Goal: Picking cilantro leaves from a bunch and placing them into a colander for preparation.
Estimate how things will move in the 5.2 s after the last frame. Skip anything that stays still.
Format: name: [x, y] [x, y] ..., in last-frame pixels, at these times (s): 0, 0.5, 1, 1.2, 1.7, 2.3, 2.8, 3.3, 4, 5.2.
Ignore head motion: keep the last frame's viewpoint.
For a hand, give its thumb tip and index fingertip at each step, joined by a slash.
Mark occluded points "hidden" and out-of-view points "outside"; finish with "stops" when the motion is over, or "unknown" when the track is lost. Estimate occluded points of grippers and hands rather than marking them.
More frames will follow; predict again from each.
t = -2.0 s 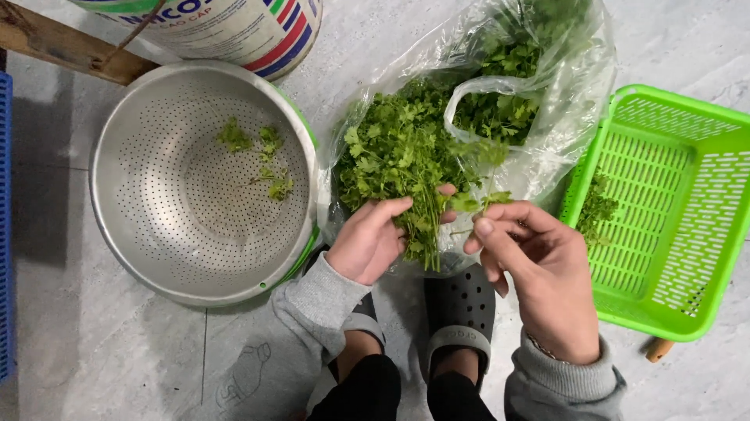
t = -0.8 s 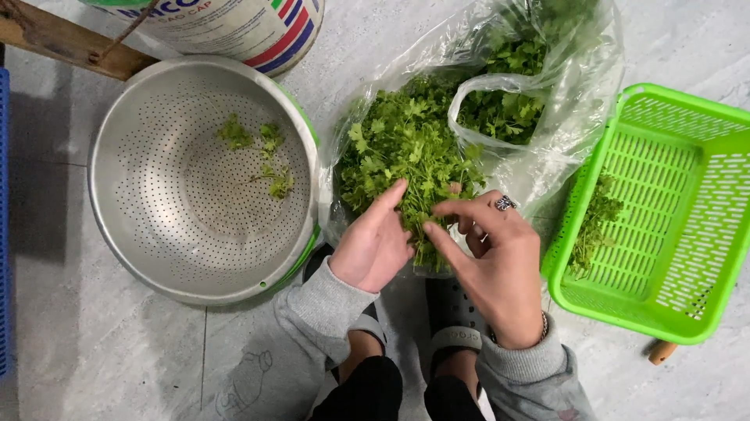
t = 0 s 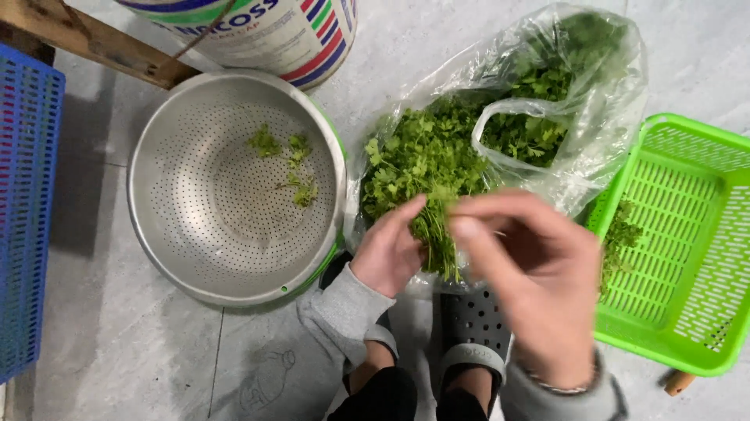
bunch of cilantro: [431, 199] [415, 199] [431, 200] [428, 200] [406, 192] [412, 175] [459, 212] [469, 209] [481, 224] [479, 255]
yellowish cilantro sprig: hidden hidden [463, 221] [460, 231] [491, 220] [286, 157] stops
left hand: [412, 211]/[432, 203] [442, 251]/[443, 206] [426, 232]/[451, 217] [441, 245]/[457, 197] [427, 229]/[443, 184] [409, 229]/[412, 207] [435, 256]/[428, 216] [438, 254]/[445, 193] [457, 237]/[450, 212] [452, 266]/[445, 250]
right hand: [448, 234]/[452, 214] [490, 240]/[486, 227] [464, 246]/[470, 235] [452, 254]/[455, 244] [490, 250]/[489, 246] [365, 222]/[368, 180] [443, 254]/[436, 237] [465, 261]/[459, 236] [461, 268]/[454, 265] [473, 298]/[463, 280]

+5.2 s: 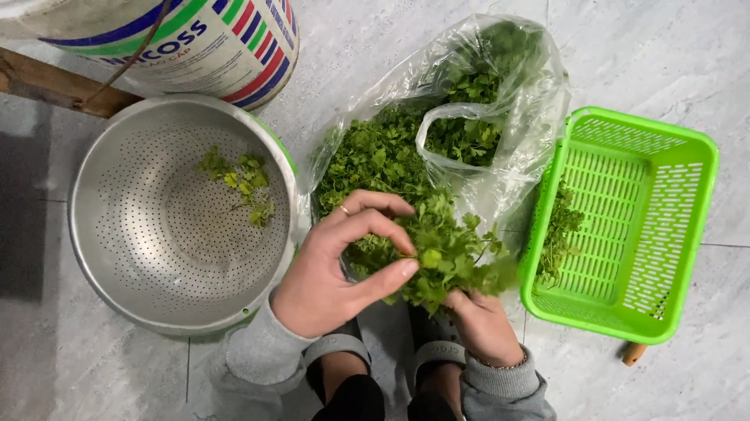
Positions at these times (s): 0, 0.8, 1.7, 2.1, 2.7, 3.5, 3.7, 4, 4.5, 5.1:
bunch of cilantro: [451, 255] [437, 230] [442, 227] [442, 230] [438, 227] [432, 230] [438, 228] [438, 237] [448, 234] [450, 229]
left hand: [410, 274]/[402, 259] [421, 266]/[416, 238] [424, 268]/[416, 235] [425, 263]/[414, 241] [418, 250]/[408, 227] [398, 266]/[408, 235] [409, 265]/[420, 245] [444, 283]/[431, 231] [410, 276]/[428, 225] [416, 269]/[407, 256]
right hand: [449, 298]/[438, 282] [423, 288]/[416, 265] [455, 264]/[440, 243] [456, 255]/[455, 268] [460, 253]/[469, 274] [426, 288]/[453, 275] [419, 296]/[431, 263] [430, 301]/[430, 274] [466, 250]/[436, 248] [470, 242]/[454, 254]

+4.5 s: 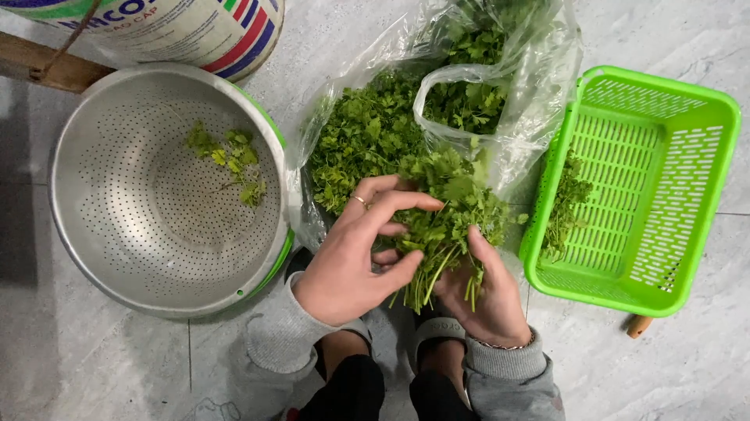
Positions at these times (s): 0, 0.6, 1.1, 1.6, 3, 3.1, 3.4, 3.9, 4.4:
bunch of cilantro: [455, 216] [457, 211] [459, 212] [459, 216] [470, 219] [474, 216] [464, 210] [463, 213] [470, 211]
left hand: [415, 261]/[435, 207] [421, 254]/[411, 240] [406, 243]/[399, 239] [398, 233]/[395, 224] [320, 223]/[311, 199] [285, 210]/[271, 191] [315, 234]/[306, 217] [393, 265]/[387, 253] [384, 260]/[385, 252]
right hand: [474, 233]/[442, 231] [479, 224]/[461, 238] [454, 247]/[469, 284] [455, 257]/[450, 256] [461, 252]/[446, 213] [459, 247]/[443, 230] [446, 239]/[438, 238] [443, 236]/[416, 221] [452, 232]/[420, 217]

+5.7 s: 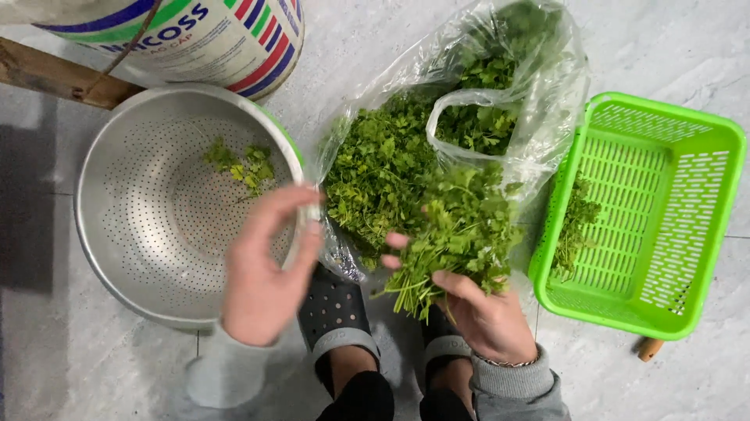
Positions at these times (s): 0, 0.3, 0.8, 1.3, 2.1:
left hand: [318, 234]/[315, 197] [425, 280]/[419, 260] [432, 268]/[412, 266] [420, 255]/[409, 263] [416, 254]/[418, 235]
right hand: [438, 283]/[426, 217] [448, 297]/[442, 287] [440, 280]/[453, 293] [451, 266]/[482, 301] [455, 269]/[475, 293]

